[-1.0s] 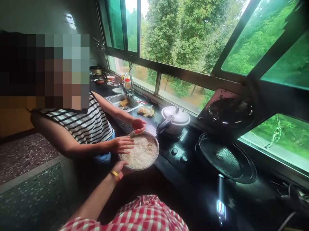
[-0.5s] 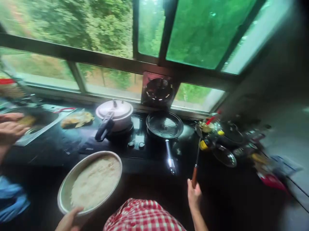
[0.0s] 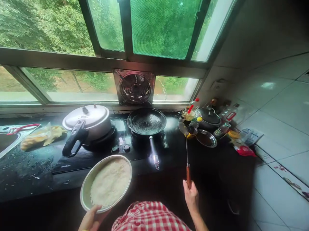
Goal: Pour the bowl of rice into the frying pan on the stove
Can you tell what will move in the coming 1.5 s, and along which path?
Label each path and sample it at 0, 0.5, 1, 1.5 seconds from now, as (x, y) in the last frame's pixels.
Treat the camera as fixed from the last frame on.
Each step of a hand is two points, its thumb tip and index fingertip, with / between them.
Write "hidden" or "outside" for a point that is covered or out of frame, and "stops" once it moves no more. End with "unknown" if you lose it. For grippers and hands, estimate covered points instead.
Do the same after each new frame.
metal bowl of rice: (107, 184) (110, 179) (109, 177) (115, 183)
left hand: (104, 205)/(101, 193) (110, 199)/(105, 192) (111, 197)/(108, 186) (119, 204)/(114, 194)
right hand: (185, 180)/(185, 183) (185, 178)/(185, 181) (187, 184)/(188, 190) (192, 176)/(192, 181)

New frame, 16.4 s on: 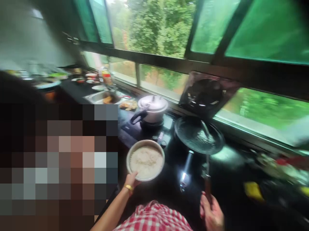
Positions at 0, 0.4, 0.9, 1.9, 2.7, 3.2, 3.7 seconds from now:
metal spatula with wooden handle: (208, 166) (218, 170) (222, 174) (216, 164) (221, 164) (217, 162) (217, 162)
left hand: (139, 173)/(139, 173) (142, 170)/(141, 169) (142, 172)/(140, 167) (138, 171)/(137, 168) (138, 170)/(138, 166) (138, 170)/(138, 166) (138, 162)/(136, 160)
right hand: (205, 196)/(204, 194) (214, 201)/(211, 198) (219, 205)/(214, 201) (206, 188)/(203, 188) (219, 192)/(213, 190) (213, 188)/(209, 188) (213, 189)/(210, 189)

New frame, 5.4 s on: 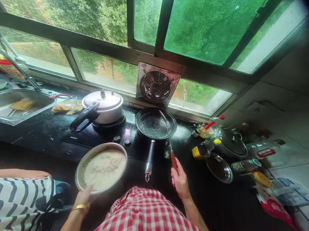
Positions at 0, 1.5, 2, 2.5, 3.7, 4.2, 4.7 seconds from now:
right hand: (172, 168)/(175, 158) (176, 170)/(179, 161) (176, 171)/(179, 162) (175, 171)/(179, 162) (175, 173)/(180, 164) (174, 173)/(180, 164) (175, 170)/(177, 162)

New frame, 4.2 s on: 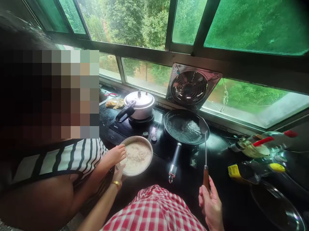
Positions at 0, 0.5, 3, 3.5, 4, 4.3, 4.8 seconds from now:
right hand: (202, 184)/(209, 177) (203, 181)/(207, 173) (205, 186)/(211, 177) (204, 186)/(209, 177) (202, 185)/(207, 176) (202, 184)/(206, 175) (200, 183)/(203, 175)

